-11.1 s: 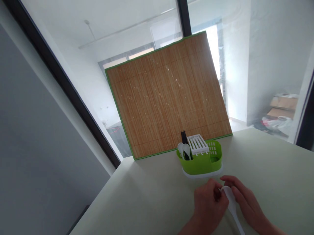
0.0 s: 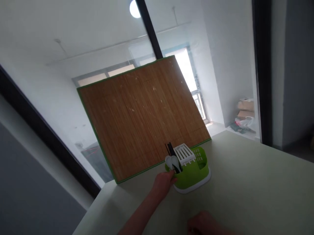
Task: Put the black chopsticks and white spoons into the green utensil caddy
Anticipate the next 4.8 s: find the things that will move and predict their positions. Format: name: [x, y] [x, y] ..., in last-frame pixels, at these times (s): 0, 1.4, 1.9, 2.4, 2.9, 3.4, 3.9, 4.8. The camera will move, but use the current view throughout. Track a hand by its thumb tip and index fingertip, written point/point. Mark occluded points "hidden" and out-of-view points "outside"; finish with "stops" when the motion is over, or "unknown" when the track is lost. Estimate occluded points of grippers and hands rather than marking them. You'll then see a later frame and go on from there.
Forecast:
green utensil caddy: [190, 172] [185, 177] stops
bunch of white spoons: [173, 164] [169, 172] [166, 174] [165, 173] [151, 165] [116, 231] outside outside
left hand: [176, 179]/[173, 178] [168, 166]/[164, 163] [164, 167]/[166, 164] [162, 165]/[164, 162] [143, 152]/[145, 149] unknown
right hand: [191, 234]/outside outside stops

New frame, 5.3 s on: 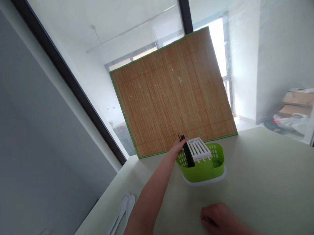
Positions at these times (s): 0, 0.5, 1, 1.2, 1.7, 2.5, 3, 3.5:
bunch of black chopsticks: [187, 151] [182, 151] [149, 145] [132, 151] [110, 191] [116, 197] [110, 209] [97, 231]
left hand: [188, 138]/[188, 142] [175, 134]/[179, 139] [150, 124]/[152, 131] [135, 149]/[135, 154] [113, 190]/[113, 196] [121, 193]/[118, 196] [121, 185]/[118, 186] [197, 175]/[194, 166]

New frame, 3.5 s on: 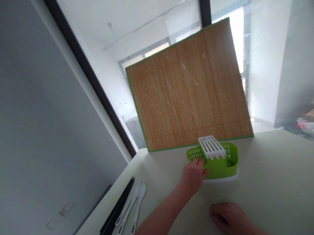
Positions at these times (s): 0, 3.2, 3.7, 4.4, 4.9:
green utensil caddy: [214, 163] [139, 157] stops
bunch of white spoons: [133, 206] [133, 206] [136, 201] [173, 190] [229, 191]
left hand: [209, 171]/[206, 163] [124, 206]/[118, 208] [140, 206]/[131, 199] [167, 204]/[169, 192] [226, 207]/[223, 190]

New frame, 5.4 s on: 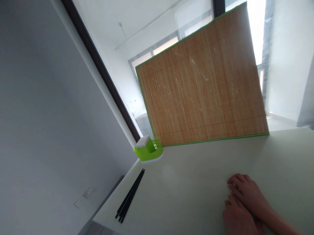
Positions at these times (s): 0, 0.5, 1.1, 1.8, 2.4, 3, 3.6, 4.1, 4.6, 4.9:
green utensil caddy: [149, 150] [149, 150] [149, 150] [149, 150] [149, 150] [149, 150] [150, 151] [151, 151] [174, 152] [202, 153]
bunch of black chopsticks: [130, 195] [130, 195] [132, 192] [160, 198] [222, 203] [224, 208] [223, 196] stops
bunch of white spoons: [239, 199] [243, 212] [237, 204] [240, 193] stops
left hand: [255, 218]/[238, 197] [182, 194]/[178, 183] [132, 198]/[128, 195] [160, 199]/[157, 199] [229, 232]/[216, 213] [188, 185]/[185, 181] [146, 144]/[139, 141] [148, 144]/[140, 142] [171, 142]/[164, 134] [203, 143]/[195, 133]
right hand: [231, 184]/[229, 185] [230, 186]/[226, 177] [230, 188]/[227, 176] [230, 189]/[225, 181] [227, 192]/[222, 184] [224, 200]/[218, 194] [220, 212]/[213, 206] [214, 219]/[217, 222] [216, 224]/[222, 232] [217, 227]/[219, 230]

